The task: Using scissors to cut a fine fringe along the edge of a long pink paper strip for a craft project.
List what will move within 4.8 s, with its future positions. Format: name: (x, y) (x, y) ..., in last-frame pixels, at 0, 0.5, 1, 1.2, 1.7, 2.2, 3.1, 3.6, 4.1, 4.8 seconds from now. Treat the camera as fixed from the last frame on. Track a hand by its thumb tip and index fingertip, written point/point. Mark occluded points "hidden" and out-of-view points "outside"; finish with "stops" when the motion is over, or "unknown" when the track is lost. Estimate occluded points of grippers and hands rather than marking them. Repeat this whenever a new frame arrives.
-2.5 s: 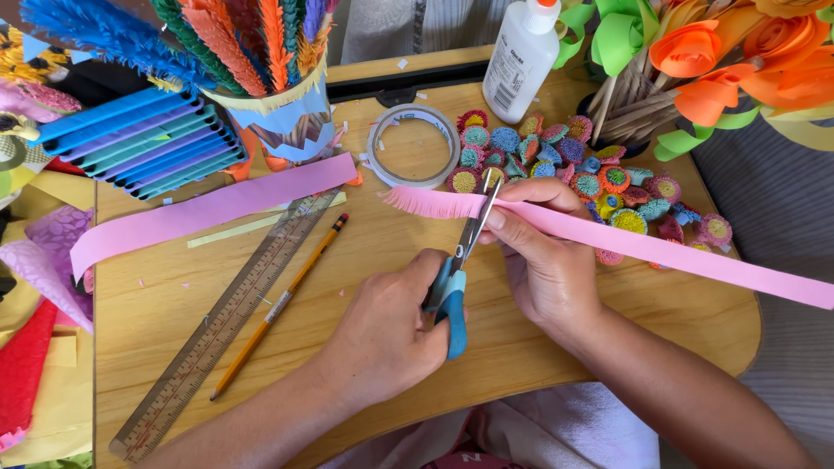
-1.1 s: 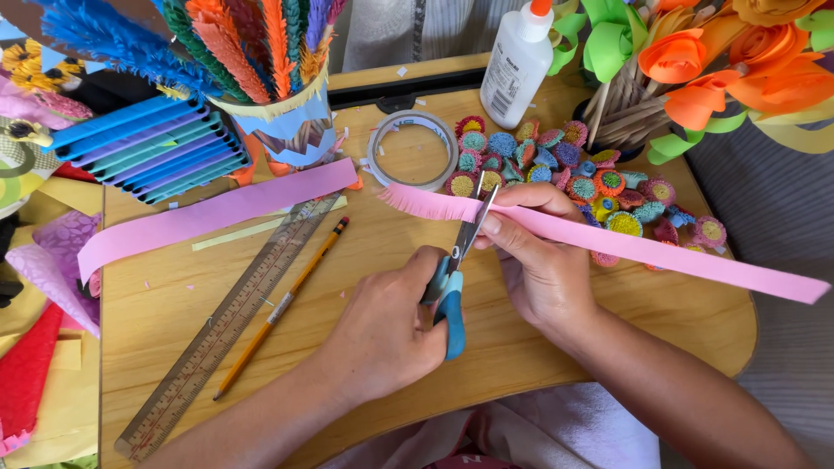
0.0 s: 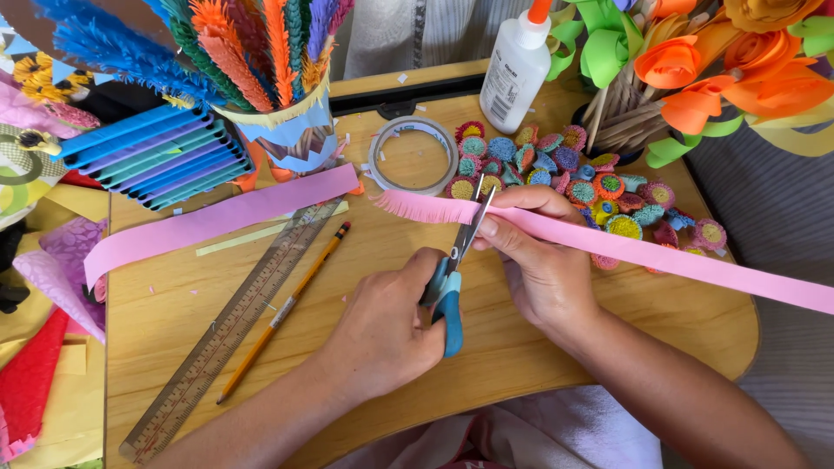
blue-handled scissors: (452, 264) (437, 251) (421, 236) (422, 234) (418, 241) (419, 239) (419, 240) (417, 242) stops
fringed pink paper strip: (607, 244) (605, 218) (592, 189) (589, 182) (581, 184) (581, 188) (576, 189) stops
left hand: (436, 323)/(437, 294) (436, 310)/(432, 270) (425, 294)/(421, 250) (422, 297)/(422, 243) (418, 297)/(418, 261) (415, 298)/(419, 261) (408, 298)/(417, 262) stops
right hand: (482, 226)/(496, 205) (465, 215)/(476, 189) (441, 196)/(448, 174) (445, 192)/(455, 168) (438, 194)/(444, 172) (438, 191)/(446, 168) (441, 189)/(448, 165) (440, 193)/(446, 166) (440, 193)/(446, 166) (436, 195)/(441, 175)

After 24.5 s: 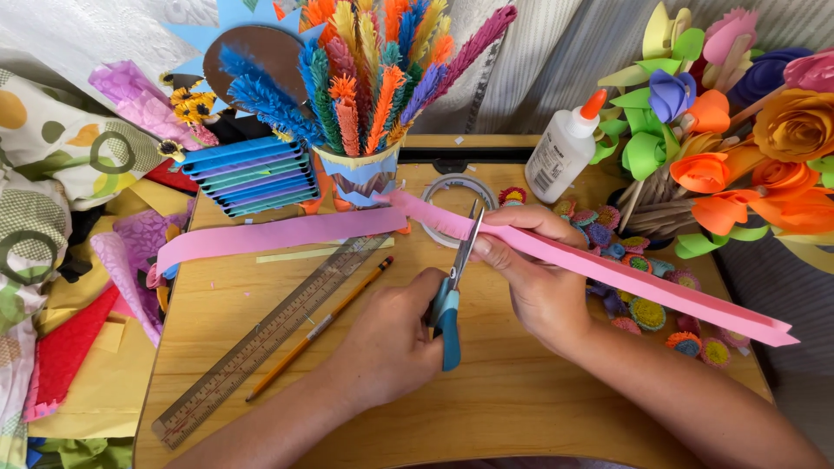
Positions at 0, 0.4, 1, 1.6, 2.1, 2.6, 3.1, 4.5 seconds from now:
fringed pink paper strip: (580, 262) (578, 262) (581, 269) (569, 267) (562, 265) (561, 265) (561, 263) (566, 260)
left hand: (438, 337)/(433, 320) (439, 337)/(437, 320) (437, 347)/(448, 303) (434, 342)/(441, 309) (434, 341)/(434, 314) (434, 341)/(433, 316) (430, 341)/(434, 315) (452, 349)/(452, 321)

